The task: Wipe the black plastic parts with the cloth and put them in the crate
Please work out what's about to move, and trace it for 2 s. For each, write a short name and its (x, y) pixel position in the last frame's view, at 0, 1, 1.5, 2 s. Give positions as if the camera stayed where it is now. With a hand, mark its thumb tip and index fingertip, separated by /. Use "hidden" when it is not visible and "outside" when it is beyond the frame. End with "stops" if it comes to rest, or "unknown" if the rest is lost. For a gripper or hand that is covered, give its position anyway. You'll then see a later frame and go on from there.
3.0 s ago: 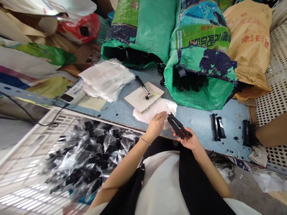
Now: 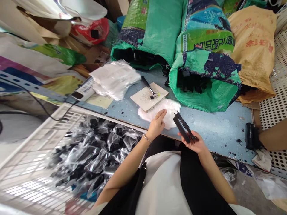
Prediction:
bunch of black plastic parts: (184, 128) (167, 123) hidden hidden
left hand: (161, 122)/(168, 110) (176, 140)/(179, 130) unknown
right hand: (188, 131)/(182, 132) (177, 131)/(175, 131) (177, 131)/(177, 132) (185, 127)/(185, 128)

